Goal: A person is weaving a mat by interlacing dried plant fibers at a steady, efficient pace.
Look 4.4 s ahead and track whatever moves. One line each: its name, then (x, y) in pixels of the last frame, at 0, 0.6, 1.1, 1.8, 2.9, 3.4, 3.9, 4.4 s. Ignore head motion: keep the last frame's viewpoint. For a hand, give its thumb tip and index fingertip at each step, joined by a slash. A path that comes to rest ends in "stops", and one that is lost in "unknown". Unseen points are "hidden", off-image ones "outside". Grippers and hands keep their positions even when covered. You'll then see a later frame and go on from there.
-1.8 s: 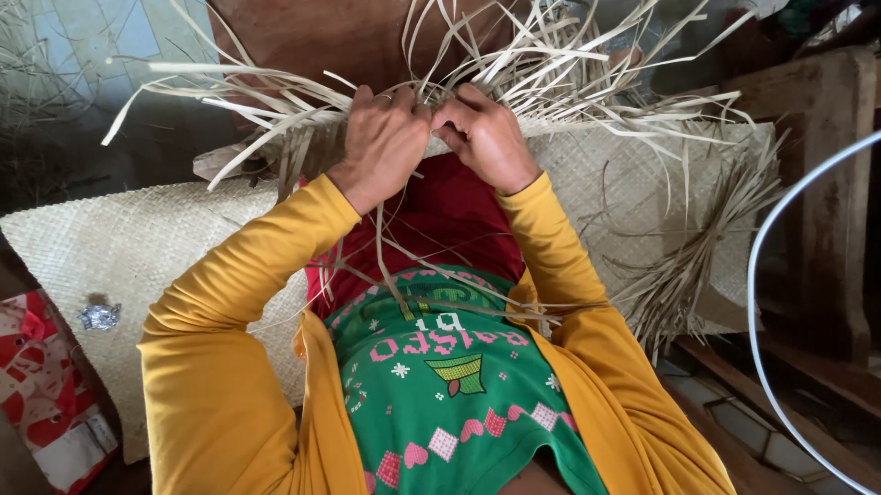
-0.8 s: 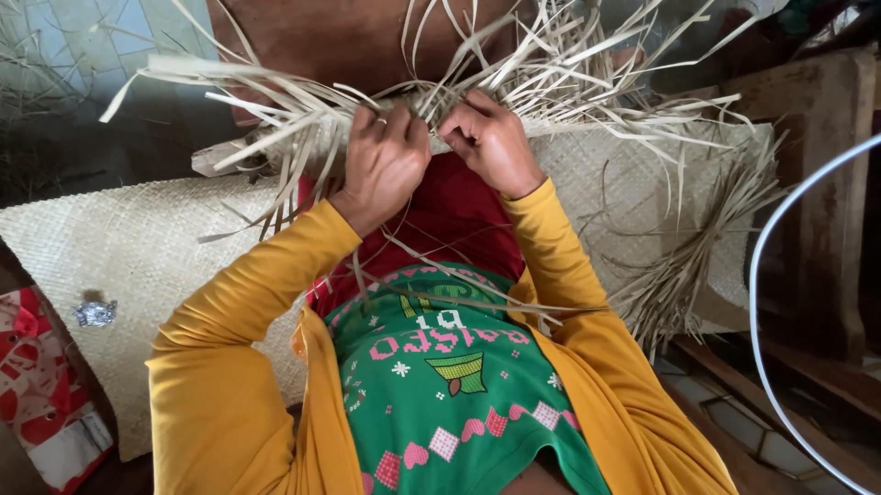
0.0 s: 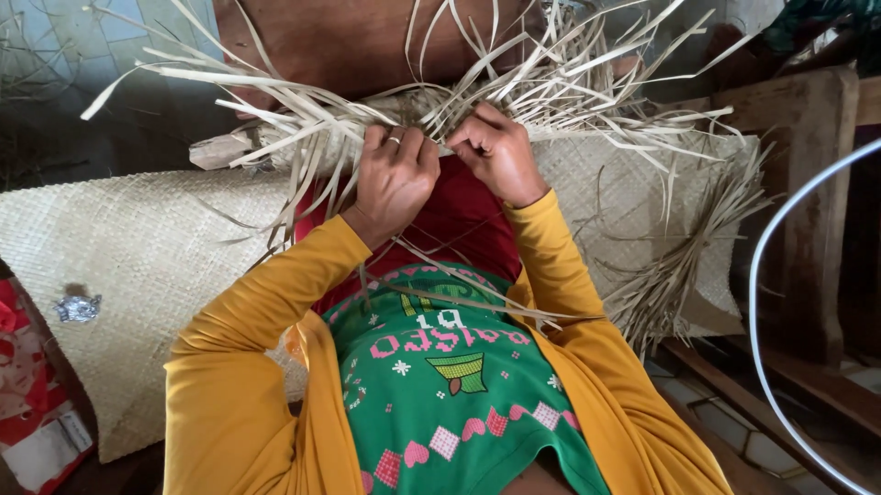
left hand: (430, 141)/(422, 148) (442, 133)/(432, 147) (408, 134)/(405, 147) (410, 122)/(416, 136) (420, 123)/(418, 118) (386, 109)/(395, 101) (389, 104)/(396, 103) (394, 97)/(398, 96)
right hand: (448, 142)/(454, 144) (448, 140)/(455, 142) (422, 145)/(439, 144) (440, 144)/(444, 150) (445, 131)/(448, 127) (436, 116)/(430, 94) (440, 109)/(431, 95) (427, 124)/(428, 116)

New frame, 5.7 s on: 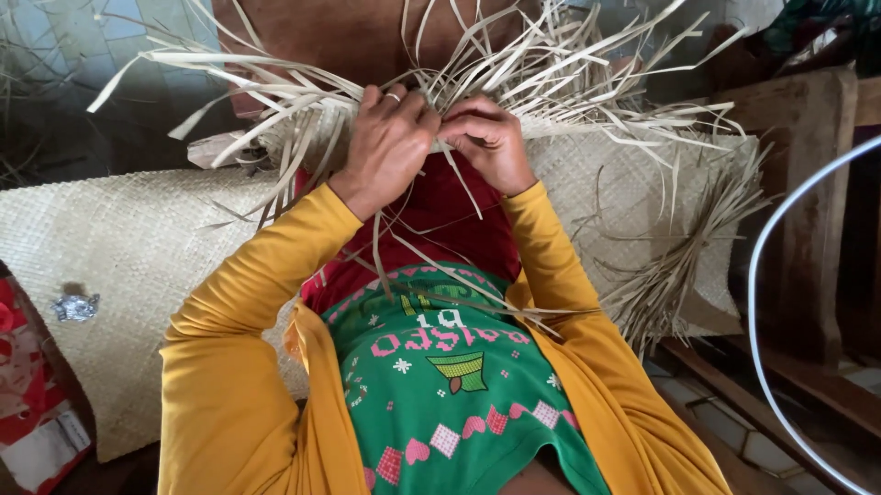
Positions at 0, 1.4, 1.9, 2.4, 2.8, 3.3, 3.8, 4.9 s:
left hand: (424, 121)/(424, 116) (420, 128)/(418, 121) (432, 110)/(439, 98) (399, 104)/(405, 101) (397, 100)/(406, 100) (398, 84)/(399, 83) (387, 36)/(391, 31) (389, 96)/(393, 100)
right hand: (440, 141)/(438, 134) (436, 138)/(433, 131) (434, 127)/(438, 123) (435, 126)/(436, 113) (435, 131)/(433, 100) (433, 127)/(434, 120) (434, 123)/(436, 119) (437, 98)/(430, 96)

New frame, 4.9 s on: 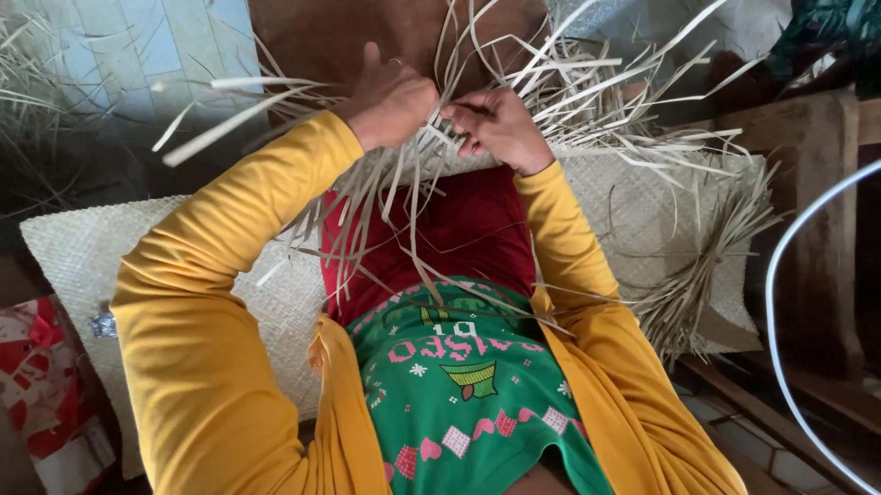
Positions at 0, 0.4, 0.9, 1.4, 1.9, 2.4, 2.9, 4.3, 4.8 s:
left hand: (402, 118)/(406, 121) (415, 114)/(413, 121) (408, 123)/(420, 130) (403, 115)/(402, 123) (419, 120)/(406, 137) (422, 122)/(411, 135) (430, 132)/(419, 141) (413, 137)/(398, 149) (415, 128)/(402, 146)
right hand: (448, 118)/(441, 117) (457, 147)/(451, 137) (448, 132)/(439, 127) (441, 118)/(447, 110) (427, 160)/(424, 158) (434, 163)/(424, 149) (435, 171)/(423, 161) (489, 130)/(482, 114) (452, 129)/(457, 123)

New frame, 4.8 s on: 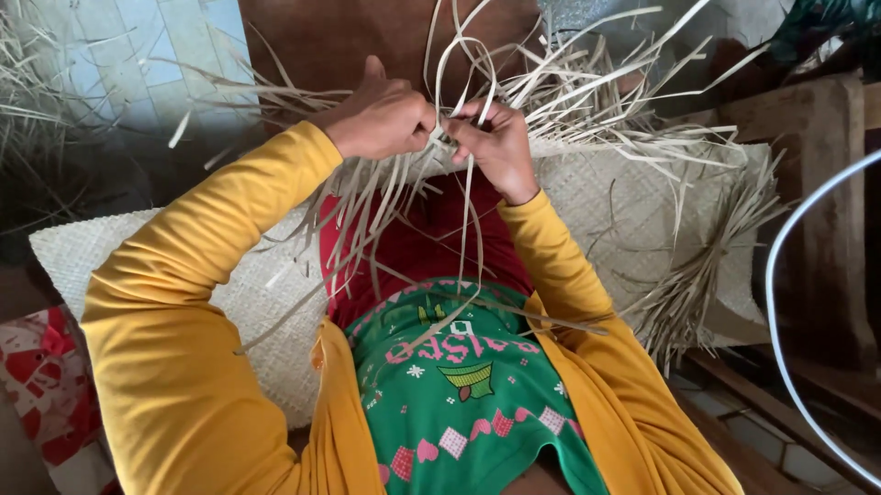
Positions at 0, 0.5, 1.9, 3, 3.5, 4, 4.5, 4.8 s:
left hand: (413, 127)/(400, 145) (426, 139)/(407, 139) (434, 133)/(416, 145) (429, 141)/(413, 142) (427, 142)/(411, 140) (432, 135)/(415, 139) (436, 133)/(420, 140) (435, 137)/(423, 145)
right hand: (450, 126)/(455, 120) (423, 171)/(422, 164) (440, 167)/(435, 162) (454, 139)/(460, 135) (453, 136)/(461, 132) (433, 168)/(432, 157) (454, 168)/(445, 157) (450, 158)/(442, 155)

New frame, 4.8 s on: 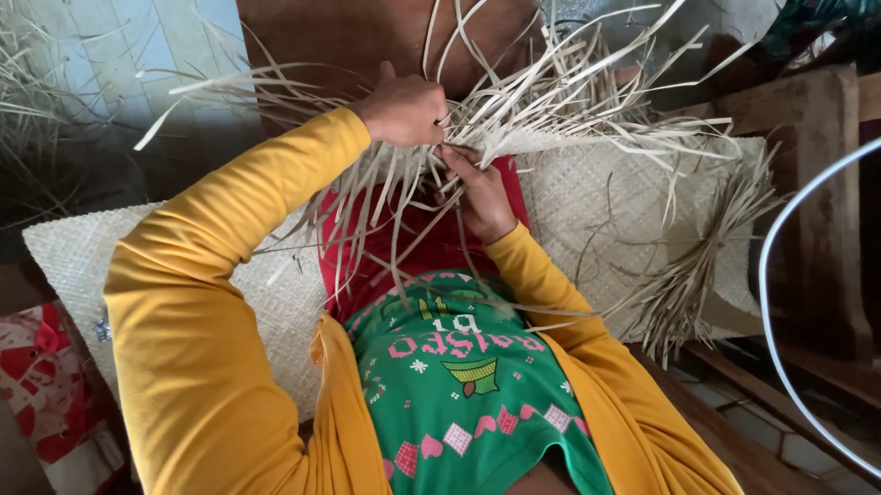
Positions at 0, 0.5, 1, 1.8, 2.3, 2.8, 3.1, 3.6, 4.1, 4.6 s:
left hand: (434, 132)/(422, 141) (431, 148)/(423, 136) (434, 134)/(411, 139) (427, 128)/(411, 135) (433, 128)/(415, 135) (431, 135)/(424, 132) (427, 133)/(410, 137) (427, 136)/(412, 131) (435, 131)/(413, 128) outside/(513, 17)
right hand: (449, 154)/(442, 150) (510, 115)/(504, 106) (458, 138)/(454, 122) (454, 130)/(462, 130) (471, 131)/(481, 124) (456, 134)/(453, 124) (459, 138)/(469, 133) (433, 169)/(433, 159) (537, 158)/(540, 158) (417, 189)/(413, 156)

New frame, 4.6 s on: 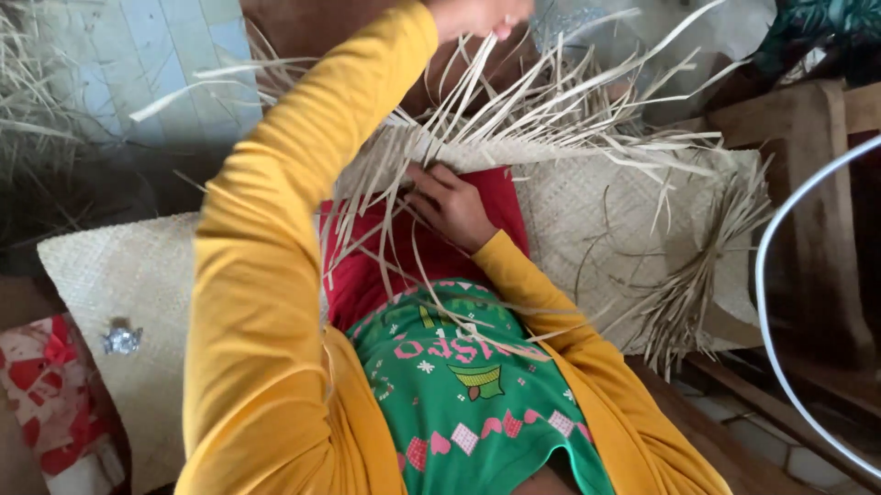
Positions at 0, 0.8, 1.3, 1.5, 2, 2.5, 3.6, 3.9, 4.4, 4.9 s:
partly woven mat with loose fiber strands: (443, 148) (447, 153) (449, 153) (447, 153) (440, 161) (434, 163) (430, 166) stops
left hand: (522, 14)/(502, 37) (420, 131)/(435, 129) (429, 136)/(428, 132) (430, 108)/(413, 113) (395, 190)/(385, 197) (414, 121)/(426, 116) (398, 89)/(407, 79) (427, 131)/(429, 120) (426, 153)/(426, 151) (315, 60)/(310, 74)
right hand: (412, 201)/(407, 169) (449, 172)/(448, 160) (447, 163)/(447, 149) (443, 162)/(447, 156) (448, 154)/(453, 157) (460, 146)/(459, 140) (436, 151)/(435, 142) (442, 148)/(440, 131) (448, 160)/(445, 146) (439, 154)/(441, 149)

